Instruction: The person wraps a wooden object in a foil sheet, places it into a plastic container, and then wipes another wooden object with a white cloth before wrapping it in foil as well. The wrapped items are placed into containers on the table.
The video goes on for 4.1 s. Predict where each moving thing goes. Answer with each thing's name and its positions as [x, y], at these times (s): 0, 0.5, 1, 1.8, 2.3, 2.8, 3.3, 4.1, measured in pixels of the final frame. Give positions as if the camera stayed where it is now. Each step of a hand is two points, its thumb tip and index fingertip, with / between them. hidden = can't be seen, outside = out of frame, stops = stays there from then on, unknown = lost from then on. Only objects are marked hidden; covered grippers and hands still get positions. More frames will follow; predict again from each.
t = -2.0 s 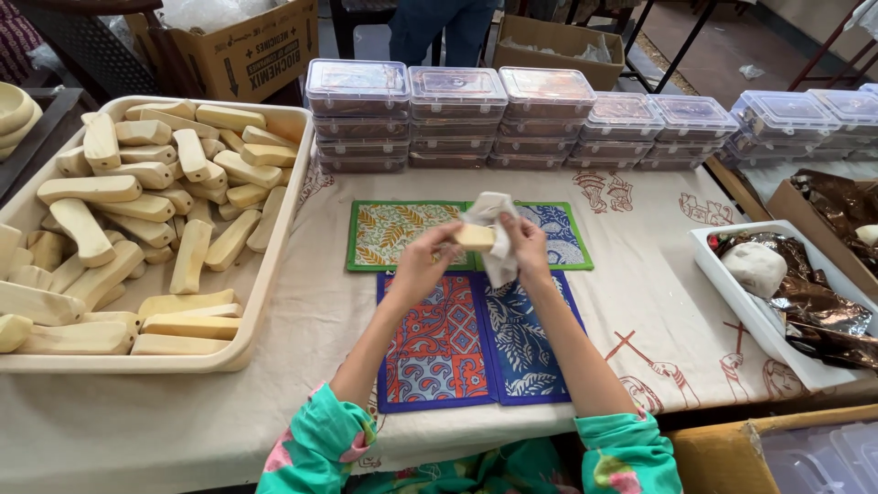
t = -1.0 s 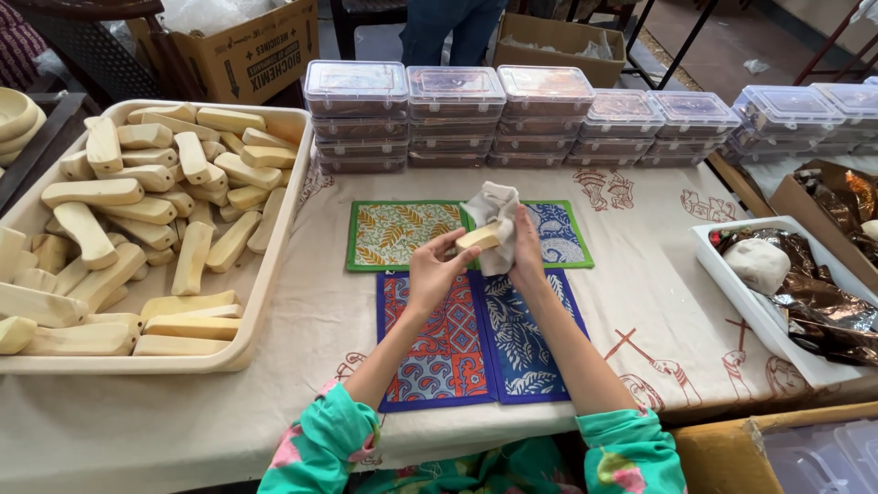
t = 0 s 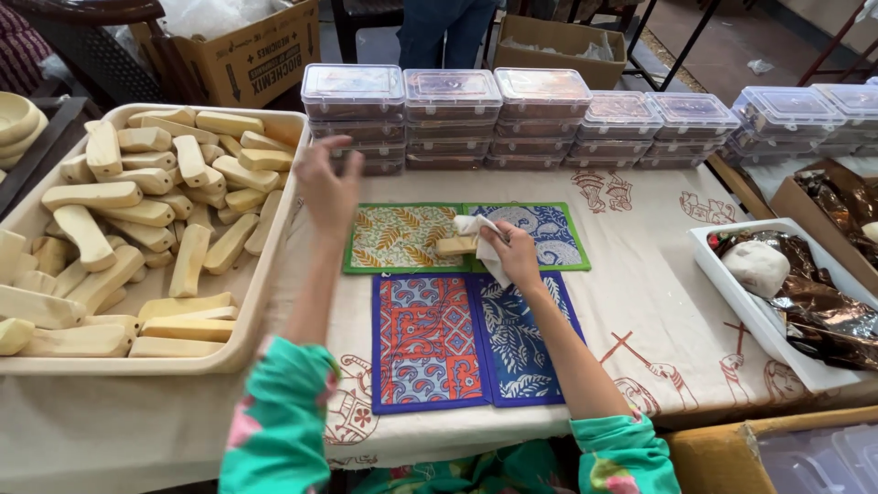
white wiping cloth: [486, 244] [500, 211] [518, 197] [484, 229] [497, 230] [514, 202] [464, 232] [490, 204]
pale wooden block: [457, 246] [477, 240] [477, 240] [477, 240] [477, 240] [477, 240] hidden hidden
pale wooden block: [265, 159] [265, 159] [263, 107] [501, 210] [479, 224] [499, 244] [475, 206] [498, 241]
left hand: [366, 162]/[348, 146] [268, 164]/[233, 124] [267, 125]/[251, 124] [497, 263]/[467, 214] [473, 239]/[452, 197] [482, 246]/[473, 251] [480, 249]/[456, 253] [498, 275]/[488, 232]
right hand: [483, 229]/[482, 229] [522, 210]/[514, 206] [561, 197]/[534, 180] [501, 214]/[497, 207] [503, 213]/[493, 219] [538, 200]/[528, 195] [485, 217]/[483, 204] [514, 205]/[507, 206]

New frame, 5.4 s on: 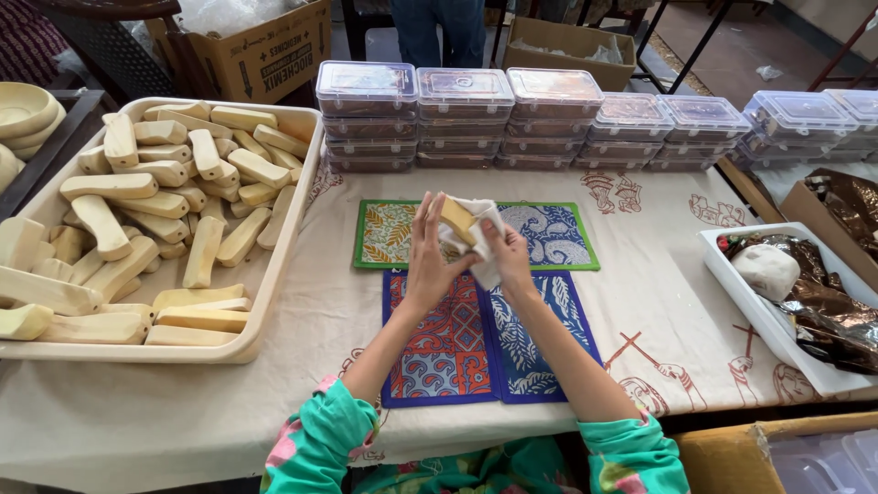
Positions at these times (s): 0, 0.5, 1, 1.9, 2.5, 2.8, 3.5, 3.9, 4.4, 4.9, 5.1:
white wiping cloth: [480, 239] [510, 208] [472, 244] [476, 225] [503, 210] [500, 202] [497, 216] [493, 212] [443, 238] [301, 264] [301, 267]
pale wooden block: hidden hidden hidden hidden [486, 240] [500, 254] [480, 224] [504, 260] [504, 260] [482, 242] [485, 241]
pale wooden block: [460, 222] [493, 237] [455, 215] [466, 269] [475, 273] stops
left hand: [481, 260]/[437, 194] [478, 251]/[470, 235] [485, 263]/[446, 198] [450, 248]/[441, 233] [478, 259]/[463, 227] [489, 275]/[479, 248] [473, 249]/[436, 206] [475, 247]/[450, 209] [442, 226]/[428, 211] [343, 236]/[333, 220] [363, 230]/[335, 205]
right hand: [487, 223]/[476, 225] [533, 207]/[522, 200] [481, 226]/[467, 224] [484, 242]/[476, 215] [520, 205]/[504, 216] [525, 206]/[511, 202] [500, 222]/[501, 219] [512, 211]/[506, 215] [469, 244]/[451, 227] [473, 250]/[482, 225] [478, 255]/[483, 227]

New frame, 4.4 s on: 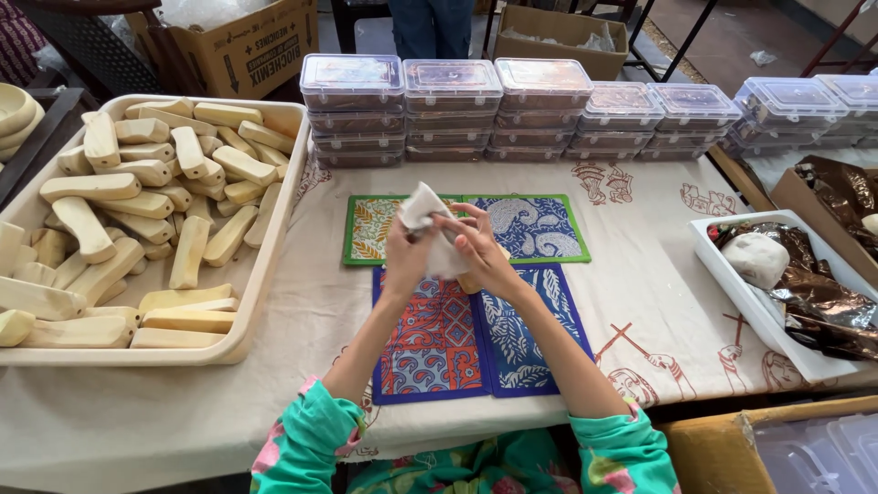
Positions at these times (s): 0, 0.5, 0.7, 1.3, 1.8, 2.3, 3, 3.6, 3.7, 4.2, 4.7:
white wiping cloth: [432, 231] [293, 260] [293, 262] [302, 262] stops
pale wooden block: [502, 254] [471, 233] [474, 233] [504, 221] [506, 219] [471, 240] [487, 231] [476, 252] stops
pale wooden block: [466, 279] [466, 279] [466, 279] [469, 251] [426, 236] [456, 242] [473, 225] [476, 239] stops
left hand: [432, 219]/[418, 204] [335, 231]/[324, 215] [354, 224]/[325, 200] [457, 264]/[457, 240] [433, 222]/[426, 224] [454, 234]/[442, 220] [478, 256]/[443, 231] [456, 259]/[456, 228] stops
right hand: [459, 236]/[441, 220] [464, 243]/[472, 217] [469, 247]/[474, 219] [516, 203]/[495, 208] [505, 204]/[498, 203] [468, 225]/[460, 224] [490, 212]/[481, 205] [491, 255]/[484, 227] [491, 254]/[485, 226] [492, 262]/[483, 229] [672, 131]/[698, 116]

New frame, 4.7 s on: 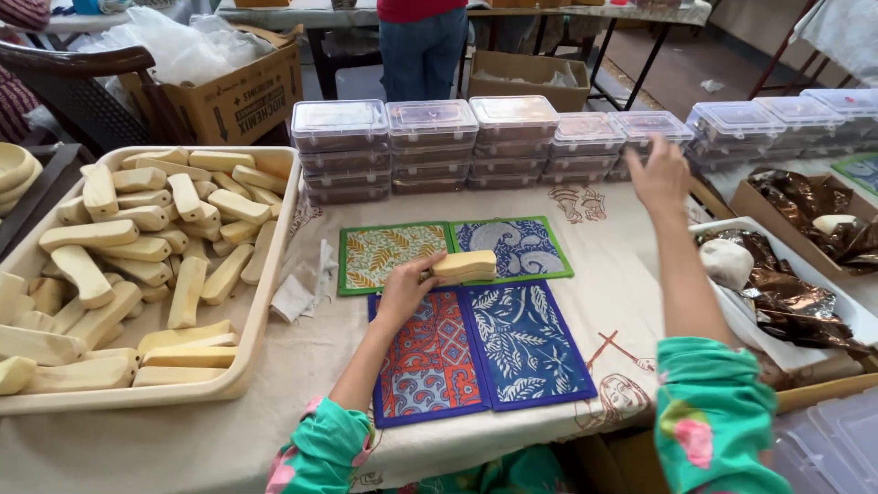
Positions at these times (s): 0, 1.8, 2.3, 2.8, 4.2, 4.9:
copper and silver foil sheet: hidden [777, 138] [475, 187] [455, 255] [492, 238] [461, 287]
left hand: [444, 281]/[445, 251] [450, 287]/[448, 251] [453, 282]/[446, 249] [427, 251]/[403, 237] [464, 287]/[466, 278] [449, 281]/[434, 223]
right hand: [636, 154]/[658, 140] [801, 140]/[804, 124] [508, 207]/[512, 188] [496, 229]/[489, 216] [528, 213]/[539, 213] [476, 252]/[467, 236]

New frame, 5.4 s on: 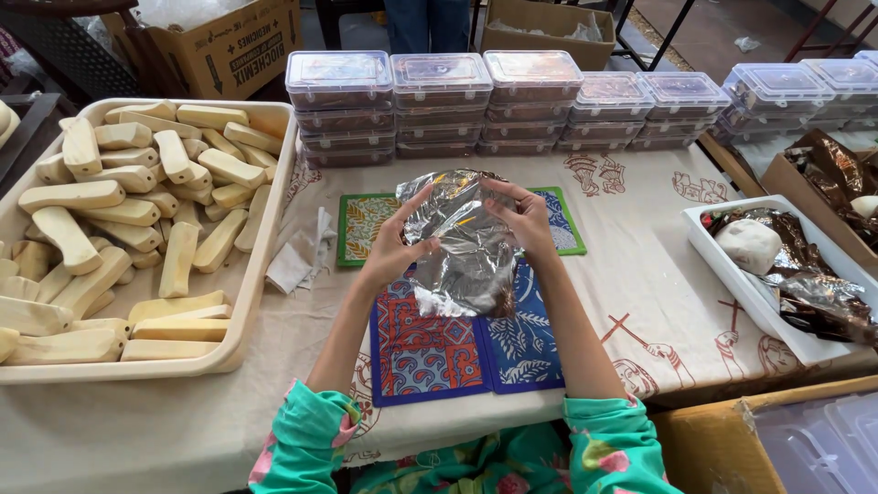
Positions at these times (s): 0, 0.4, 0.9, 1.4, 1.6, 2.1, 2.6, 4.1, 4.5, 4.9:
pale wooden block: [474, 251] [474, 251] [474, 251] [474, 251] [474, 251] [474, 251] [474, 251] [474, 251] [473, 255] [502, 198]
pale wooden block: [474, 239] [474, 239] [474, 239] [474, 239] [474, 239] [474, 239] [474, 239] [474, 239] [473, 242] [509, 187]
copper and silver foil sheet: [460, 243] [464, 254] [465, 247] [426, 222] [439, 220] [424, 223] [436, 218] [405, 200] [397, 199] [422, 196]
left hand: [442, 246]/[430, 186] [442, 247]/[429, 185] [443, 254]/[440, 195] [426, 250]/[429, 233] [432, 241]/[431, 230] [437, 266]/[434, 231] [427, 248]/[439, 230] [433, 235]/[433, 221] [415, 244]/[444, 205] [438, 264]/[457, 242]
right hand: [485, 203]/[482, 180] [492, 197]/[507, 158] [514, 181]/[516, 174] [492, 194]/[496, 183] [516, 177]/[497, 171] [496, 199]/[473, 169] [463, 229]/[461, 175] [465, 232]/[494, 175] [472, 263]/[475, 227] [496, 212]/[510, 193]

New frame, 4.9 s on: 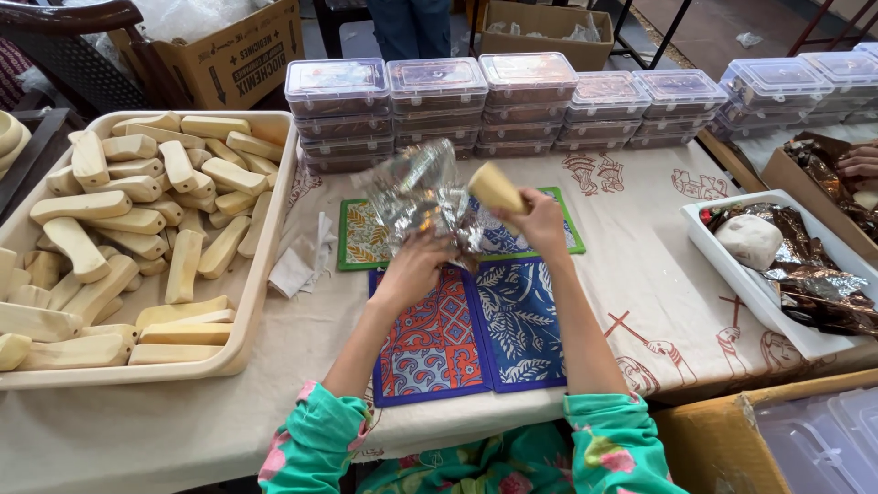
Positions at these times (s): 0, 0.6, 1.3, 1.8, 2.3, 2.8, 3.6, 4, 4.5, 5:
pale wooden block: [492, 199] [443, 254] [462, 261] [463, 261] [457, 261] [459, 261] [467, 254] [468, 253] [460, 258] hidden
pale wooden block: [499, 188] [448, 240] [463, 245] [461, 247] [457, 248] [461, 247] [464, 242] [466, 243] [463, 250] hidden
copper and silver foil sheet: [421, 200] [439, 207] [449, 224] [451, 224] [449, 230] [448, 226] [444, 227] [443, 228] [452, 235] [451, 247]
left hand: [438, 267]/[456, 245] [472, 290]/[460, 246] [448, 271]/[445, 237] [454, 280]/[445, 243] [446, 281]/[440, 242] [461, 285]/[446, 242] [448, 274]/[439, 268] [449, 269]/[440, 254] [450, 280]/[447, 253] [447, 262]/[444, 249]
right hand: [494, 214]/[508, 195] [450, 265]/[446, 245] [465, 267]/[459, 235] [474, 278]/[463, 240] [487, 281]/[461, 239] [479, 277]/[469, 241] [473, 267]/[466, 234] [476, 273]/[468, 236] [482, 278]/[471, 245] [482, 253]/[479, 249]

